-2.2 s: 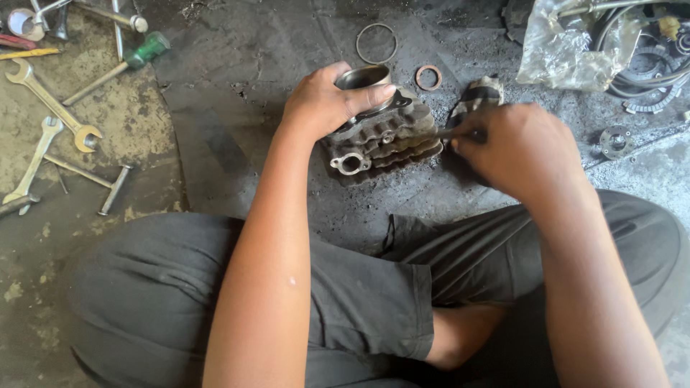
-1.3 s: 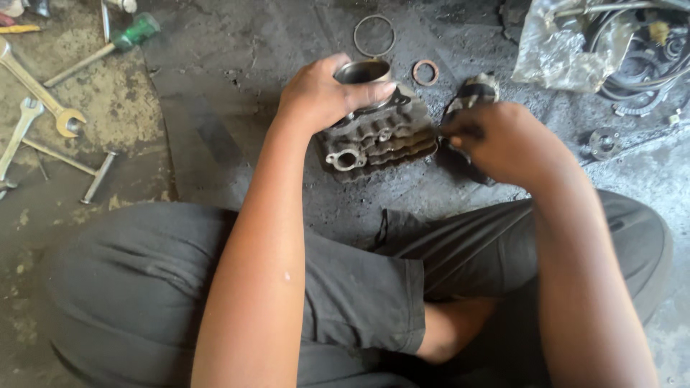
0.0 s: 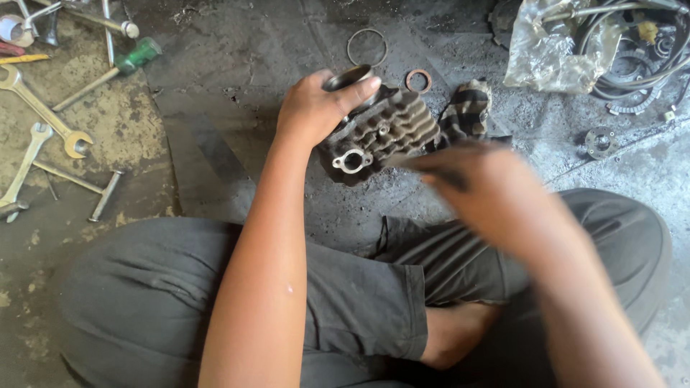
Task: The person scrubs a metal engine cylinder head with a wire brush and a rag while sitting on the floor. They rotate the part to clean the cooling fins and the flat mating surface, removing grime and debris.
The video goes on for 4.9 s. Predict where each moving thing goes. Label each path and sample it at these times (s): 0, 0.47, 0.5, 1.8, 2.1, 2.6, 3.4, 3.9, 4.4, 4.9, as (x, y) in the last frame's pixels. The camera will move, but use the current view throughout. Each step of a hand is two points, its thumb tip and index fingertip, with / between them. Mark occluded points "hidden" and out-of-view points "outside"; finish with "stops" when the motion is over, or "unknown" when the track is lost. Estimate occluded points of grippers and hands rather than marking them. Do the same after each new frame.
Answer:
flat metal scraper blade: (415, 163) (415, 163) (414, 160) (425, 142) (416, 147) (463, 124) (439, 130) (420, 145) (423, 136) (413, 132)
left hand: (374, 89)/(343, 95) (382, 96)/(335, 87) (383, 93)/(331, 80) (376, 90)/(334, 86) (379, 88)/(330, 80) (370, 90)/(339, 91) (371, 82)/(341, 89) (372, 83)/(340, 90) (370, 85)/(323, 83) (365, 85)/(329, 86)
right hand: (428, 180)/(414, 167) (431, 173)/(434, 163) (426, 176)/(428, 165) (442, 158)/(431, 147) (437, 164)/(422, 148) (470, 135)/(462, 118) (447, 141)/(447, 130) (425, 151)/(422, 149) (414, 143)/(415, 128) (432, 143)/(439, 152)

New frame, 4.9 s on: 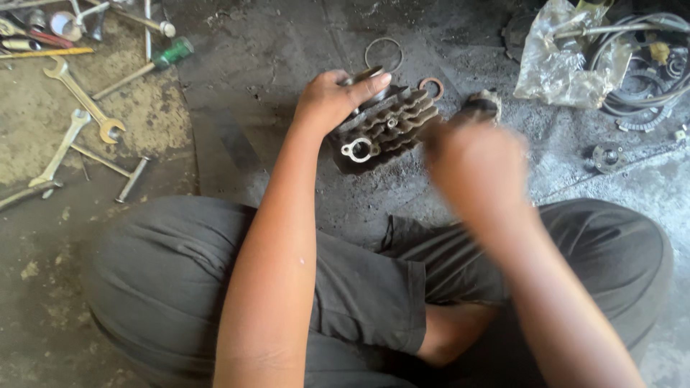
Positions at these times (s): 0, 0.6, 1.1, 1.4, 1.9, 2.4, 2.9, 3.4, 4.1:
finned metal engine cylinder: (385, 122) (389, 122) (386, 124) (388, 125) (389, 123) (394, 125) (425, 118) (423, 117) (422, 122)
flat metal scraper blade: (426, 131) (396, 172) (463, 122) (426, 152) (448, 121) (419, 141) (459, 137) (480, 122) hidden
left hand: (382, 86)/(348, 89) (383, 82)/(350, 89) (382, 82)/(349, 87) (385, 83)/(353, 88) (387, 81)/(356, 96) (396, 82)/(351, 81) (434, 87)/(395, 83) (424, 83)/(391, 77) (423, 82)/(384, 82)
right hand: (443, 141)/(449, 151) (405, 181)/(399, 172) (469, 133)/(477, 123) (430, 161)/(429, 149) (449, 130)/(455, 120) (426, 151)/(430, 142) (467, 146)/(466, 131) (476, 129)/(479, 120) (464, 135)/(468, 139)

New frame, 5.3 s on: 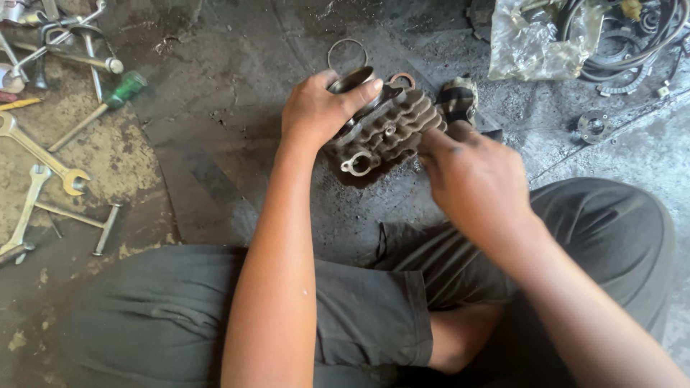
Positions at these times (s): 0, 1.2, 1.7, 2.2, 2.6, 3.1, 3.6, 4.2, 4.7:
finned metal engine cylinder: (386, 128) (381, 122) (376, 118) (374, 109) (375, 107) (374, 116) stops
flat metal scraper blade: (417, 147) (422, 136) (440, 96) (474, 51) (460, 37) (404, 115) (363, 155) (425, 116) (425, 97)
left hand: (379, 87)/(342, 85) (368, 81)/(341, 96) (363, 74)/(339, 97) (351, 70)/(335, 97) (351, 67)/(328, 103) (358, 73)/(340, 93) (353, 70)/(332, 99) (360, 74)/(335, 97) (357, 72)/(337, 95)
right hand: (424, 154)/(427, 148) (437, 159)/(440, 142) (456, 120)/(464, 108) (469, 92)/(473, 85) (476, 68)/(473, 69) (438, 113)/(433, 120) (392, 173)/(382, 166) (427, 126)/(436, 133) (439, 125)/(458, 132)

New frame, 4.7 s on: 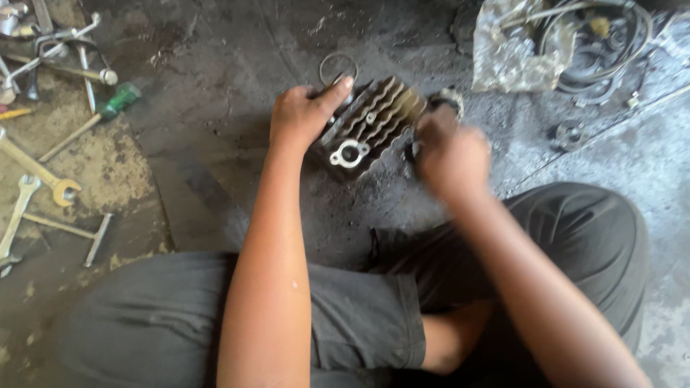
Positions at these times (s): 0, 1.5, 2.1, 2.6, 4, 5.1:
flat metal scraper blade: (413, 108) (396, 107) (431, 112) (401, 123) (397, 132) (436, 93)
left hand: (348, 85)/(328, 106) (333, 82)/(316, 108) (352, 88)/(329, 104) (352, 84)/(329, 103) (350, 86)/(328, 97) (356, 91)/(330, 104)
right hand: (427, 135)/(445, 142) (416, 126)/(431, 136) (441, 120)/(451, 131) (420, 137)/(426, 149) (413, 136)/(419, 147) (436, 115)/(439, 119)

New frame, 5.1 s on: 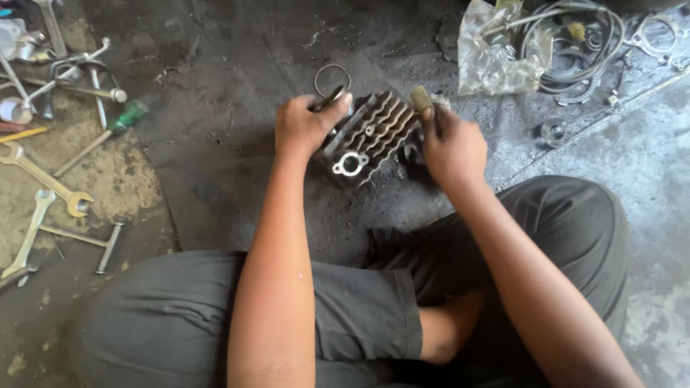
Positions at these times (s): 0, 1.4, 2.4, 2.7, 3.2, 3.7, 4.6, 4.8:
flat metal scraper blade: (423, 102) (417, 114) (415, 117) (417, 115) (422, 103) (411, 115) (420, 115) (412, 116)
right hand: (423, 122)/(428, 126) (422, 116)/(444, 136) (424, 115)/(426, 149) (432, 107)/(439, 142) (435, 96)/(428, 130) (420, 107)/(432, 137) (435, 108)/(437, 133) (423, 108)/(434, 134)

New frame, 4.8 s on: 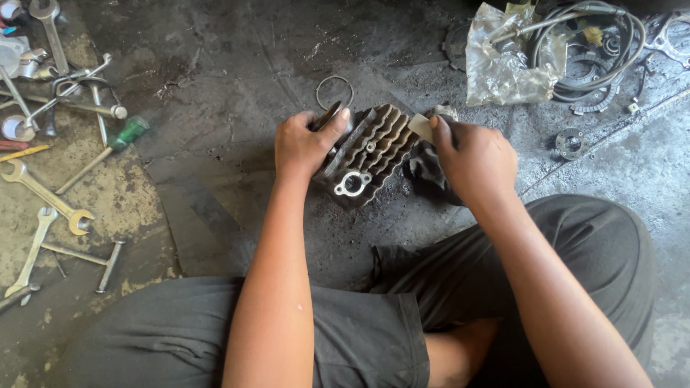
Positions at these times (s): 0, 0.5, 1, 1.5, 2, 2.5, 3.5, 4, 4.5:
flat metal scraper blade: (422, 127) (418, 130) (431, 124) (416, 131) (444, 107) (413, 136) (408, 129) (406, 126) (406, 123)
right hand: (433, 120)/(446, 146) (432, 122)/(427, 154) (449, 115)/(446, 145) (426, 127)/(438, 149) (453, 107)/(445, 143) (425, 135)/(437, 148) (555, 80)/(524, 123) (409, 132)/(428, 139) (407, 128)/(421, 150)

